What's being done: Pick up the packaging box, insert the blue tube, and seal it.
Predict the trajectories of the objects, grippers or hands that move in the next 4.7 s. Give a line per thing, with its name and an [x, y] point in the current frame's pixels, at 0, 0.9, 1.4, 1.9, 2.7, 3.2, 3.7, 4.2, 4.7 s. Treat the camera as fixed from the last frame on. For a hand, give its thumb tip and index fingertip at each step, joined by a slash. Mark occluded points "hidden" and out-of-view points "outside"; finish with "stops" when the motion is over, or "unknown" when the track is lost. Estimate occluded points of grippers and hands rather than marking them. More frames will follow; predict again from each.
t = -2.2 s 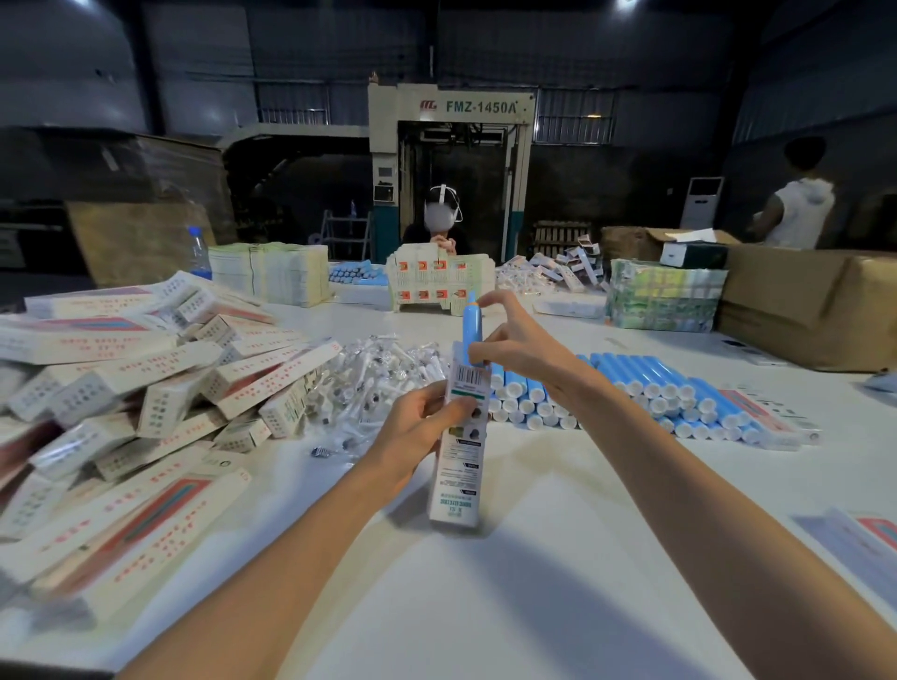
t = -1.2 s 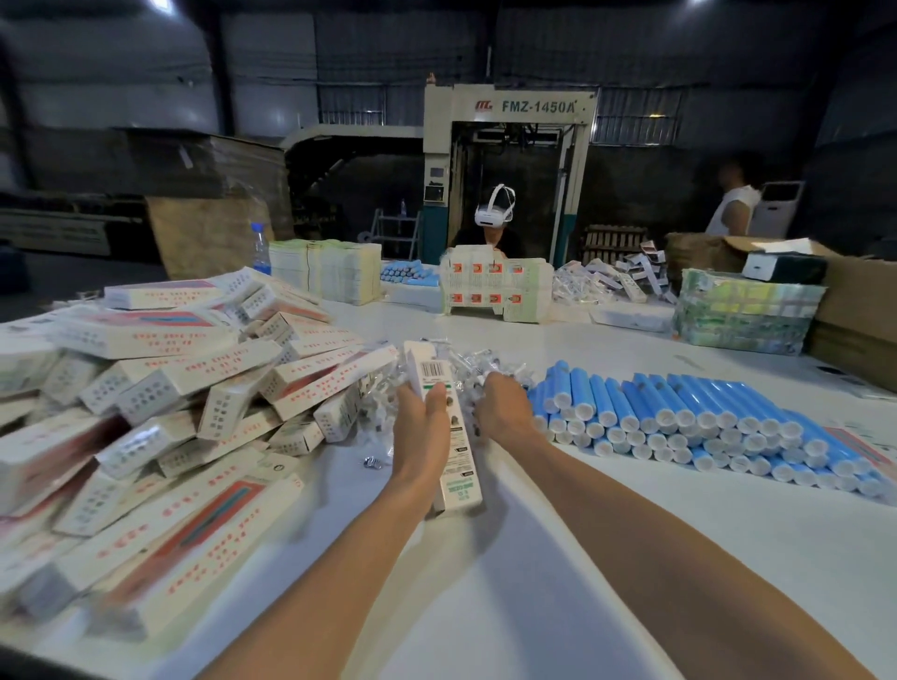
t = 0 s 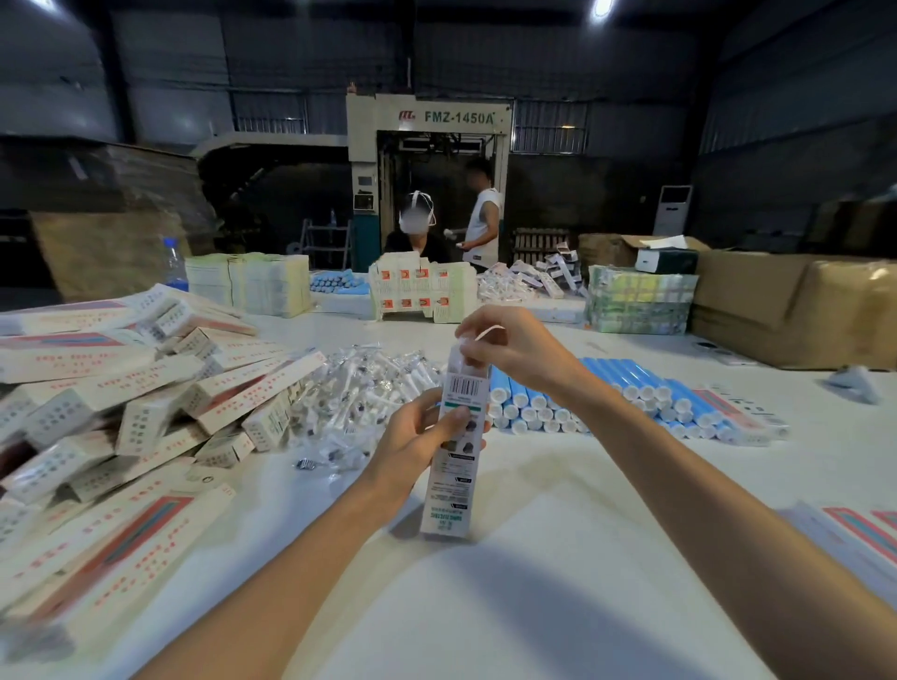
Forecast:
white printed packaging box: [457, 449] [511, 441] [500, 454] [504, 468] [511, 461] [496, 465] [496, 461] [566, 500] [885, 605]
left hand: [468, 411]/[465, 395] [476, 402]/[463, 361] [488, 412]/[478, 380] [494, 421]/[488, 388] [497, 423]/[476, 379] [486, 419]/[477, 383] [484, 414]/[471, 383] [511, 432]/[490, 400] [587, 500]/[602, 498]
right hand: [463, 344]/[461, 336] [482, 393]/[478, 367] [513, 373]/[507, 385] [512, 384]/[512, 388] [507, 387]/[505, 390] [498, 399]/[491, 388] [492, 392]/[483, 382] [524, 415]/[505, 434] [759, 524]/[779, 507]

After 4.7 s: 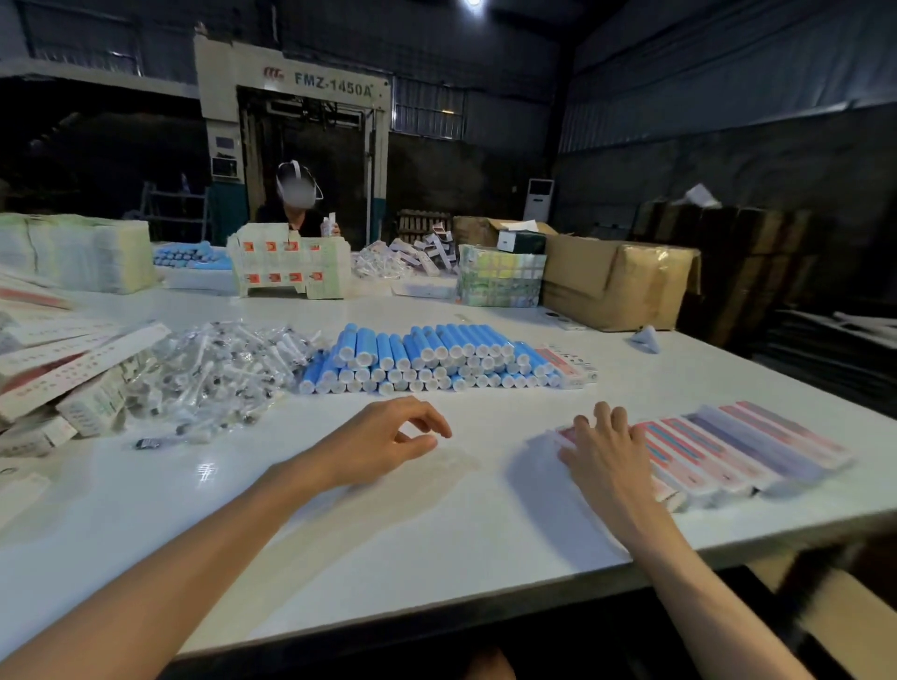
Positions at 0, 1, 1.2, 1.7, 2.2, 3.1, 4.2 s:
white printed packaging box: [617, 470] [602, 452] stops
white printed packaging box: outside outside outside outside [17, 483] [266, 397] [278, 406]
blue tube: hidden hidden hidden hidden hidden [386, 342] [325, 290]
left hand: [434, 437]/[446, 433] [350, 430]/[360, 425] [256, 428]/[261, 420] [40, 487]/outside [23, 473]/[69, 439] [265, 355]/[259, 341] [288, 355]/[283, 337]
right hand: [564, 440]/[578, 426] [375, 378]/[384, 394] [310, 402]/[317, 417] [307, 429]/[306, 439] [311, 426]/[308, 435] [363, 333]/[378, 341] [312, 290]/[333, 250]

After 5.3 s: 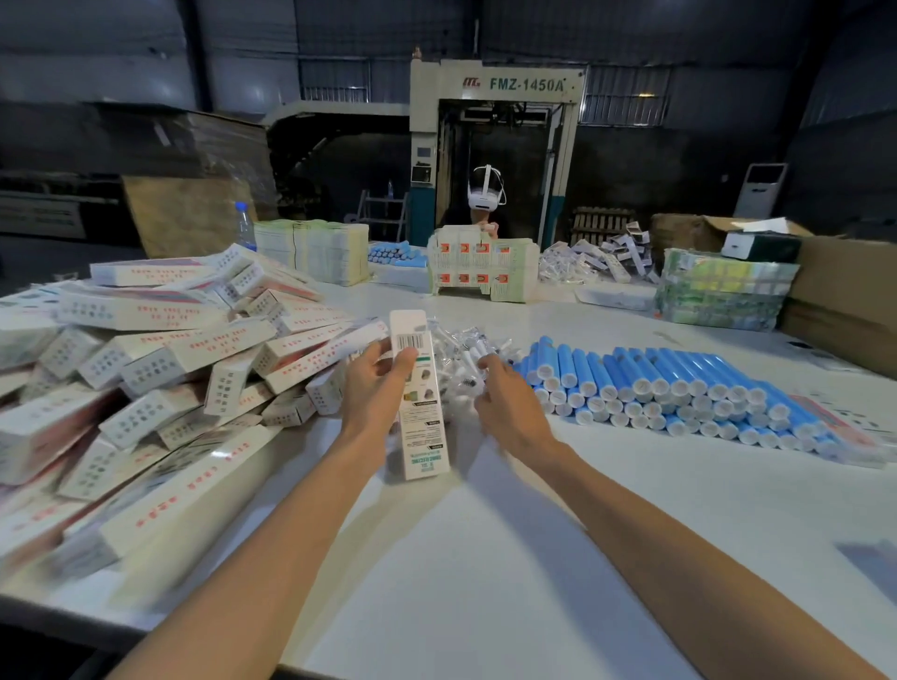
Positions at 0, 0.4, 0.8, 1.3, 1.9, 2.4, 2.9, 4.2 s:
white printed packaging box: [419, 400] [468, 419] [490, 434] [497, 436] [498, 434] [501, 446] [509, 460] [508, 464]
small clear-wrapped part: [481, 358] [534, 398] [537, 305] [501, 326] hidden hidden hidden hidden
left hand: [407, 349]/[408, 342] [464, 366]/[465, 355] [493, 374]/[487, 357] [501, 373]/[493, 359] [502, 375]/[477, 334] [502, 381]/[497, 356] [515, 391]/[510, 368] [520, 392]/[514, 361]
right hand: [492, 398]/[482, 372] [559, 415]/[561, 431] [533, 291]/[544, 276] [502, 319]/[488, 296] [534, 353]/[537, 336] [517, 379]/[511, 364] [535, 358]/[535, 355] [535, 382]/[529, 374]

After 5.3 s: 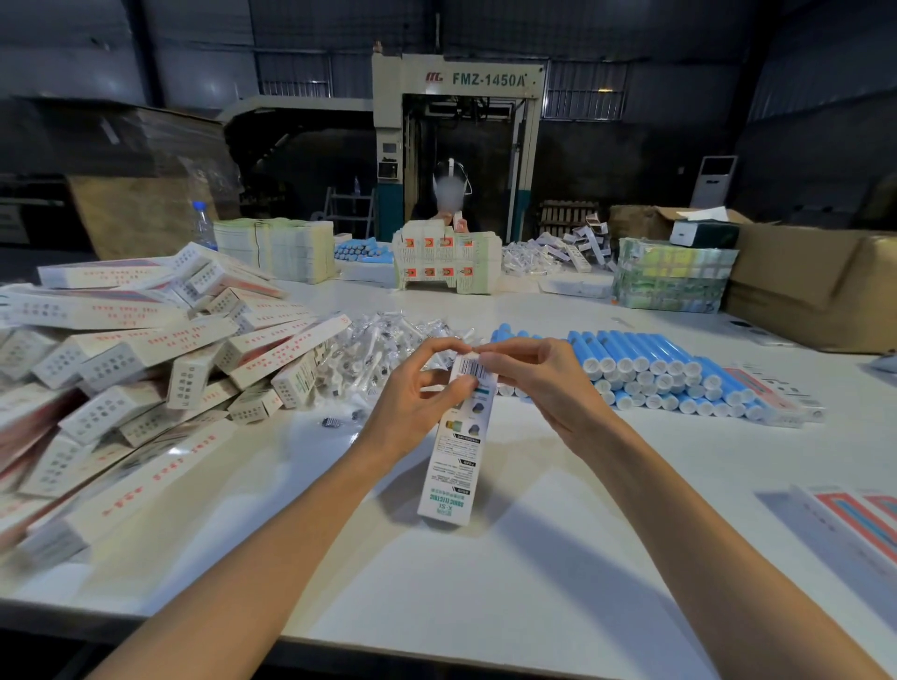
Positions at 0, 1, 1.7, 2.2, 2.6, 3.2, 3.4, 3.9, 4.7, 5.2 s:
white printed packaging box: [458, 439] [475, 423] [763, 513] [853, 575] [816, 536] stops
white printed packaging box: [140, 485] [140, 485] [140, 485] [140, 485] [140, 485] [187, 496] [325, 473] [471, 393] [408, 383] [417, 387]
blue tube: hidden hidden hidden hidden hidden hidden hidden hidden [592, 348] [517, 272]
left hand: [473, 373]/[466, 344] [469, 365]/[464, 344] [555, 437]/[570, 421] [539, 438]/[557, 433] [434, 427]/[445, 417] [239, 433]/[233, 417] [347, 382]/[335, 370] [458, 339]/[438, 326] [434, 370]/[433, 360] [446, 376]/[435, 359]
right hand: [484, 359]/[477, 357] [490, 357]/[480, 339] [697, 458]/[692, 442] [790, 517]/[798, 493] [715, 471]/[723, 441] [513, 431]/[515, 445] [509, 433]/[509, 444] [509, 441]/[505, 452] [578, 347]/[579, 336] [515, 274]/[539, 233]

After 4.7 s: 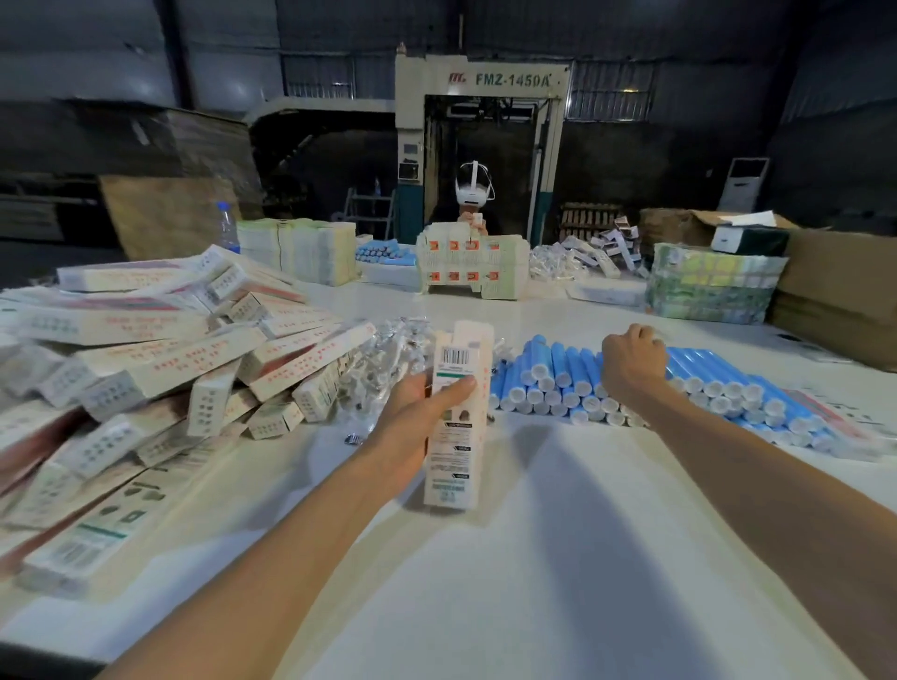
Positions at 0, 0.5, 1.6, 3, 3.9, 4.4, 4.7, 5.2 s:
white printed packaging box: [458, 421] [485, 433] [447, 432] [539, 478] [612, 503] [721, 498] [715, 519] [702, 539]
blue tube: [638, 365] [562, 282] hidden hidden hidden hidden hidden hidden
small clear-wrapped part: hidden hidden [471, 373] [492, 320] hidden hidden hidden hidden
left hand: [470, 389]/[468, 377] [484, 397]/[471, 376] [452, 382]/[445, 370] [500, 404]/[488, 379] [509, 405]/[500, 373] [568, 404]/[556, 352] [566, 421]/[552, 374] [571, 436]/[560, 387]
right hand: [622, 363]/[622, 351] [561, 284]/[588, 239] [474, 407]/[467, 390] [499, 326]/[490, 307] [518, 401]/[521, 349] [564, 399]/[565, 363] [586, 367]/[560, 385] [588, 375]/[590, 380]

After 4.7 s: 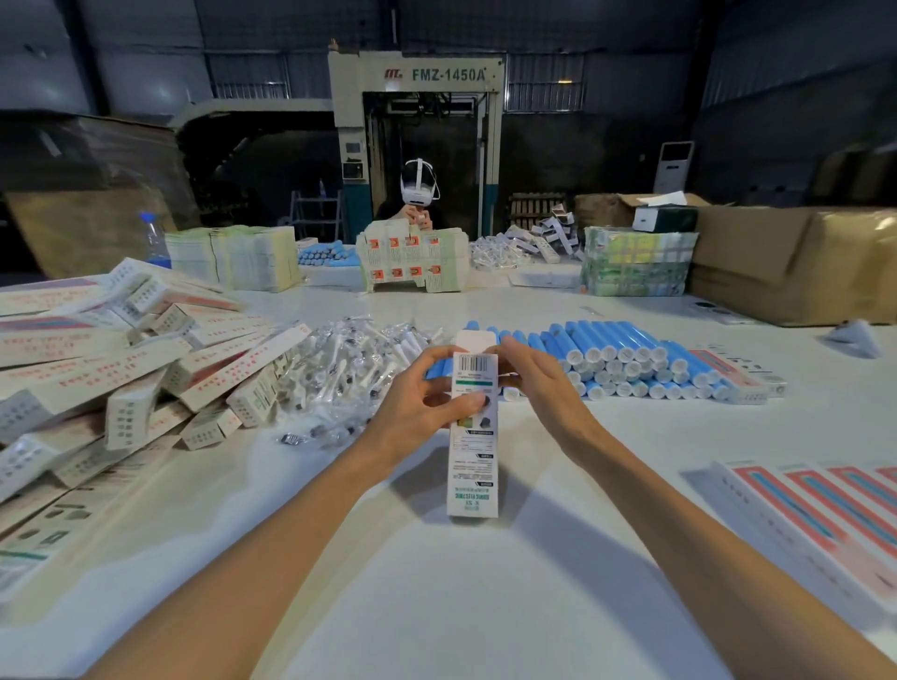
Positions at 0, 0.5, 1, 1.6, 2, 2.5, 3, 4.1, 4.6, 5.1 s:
white printed packaging box: [474, 432] [477, 446] [474, 443] [477, 452] [474, 442] [476, 443] [497, 434] [773, 553] [713, 532] [713, 532]
left hand: [483, 396]/[468, 355] [488, 409]/[478, 365] [486, 406]/[469, 358] [494, 413]/[472, 362] [487, 403]/[473, 353] [484, 401]/[470, 359] [495, 398]/[476, 353] [490, 428]/[503, 418] [358, 396]/[362, 370] [275, 359]/[239, 355]
right hand: [497, 345]/[478, 364] [502, 352]/[504, 357] [494, 354]/[489, 359] [498, 365]/[493, 369] [485, 369]/[479, 356] [483, 367]/[478, 360] [504, 391]/[477, 385] [709, 503]/[724, 476] [505, 401]/[507, 408] [490, 431]/[481, 429]

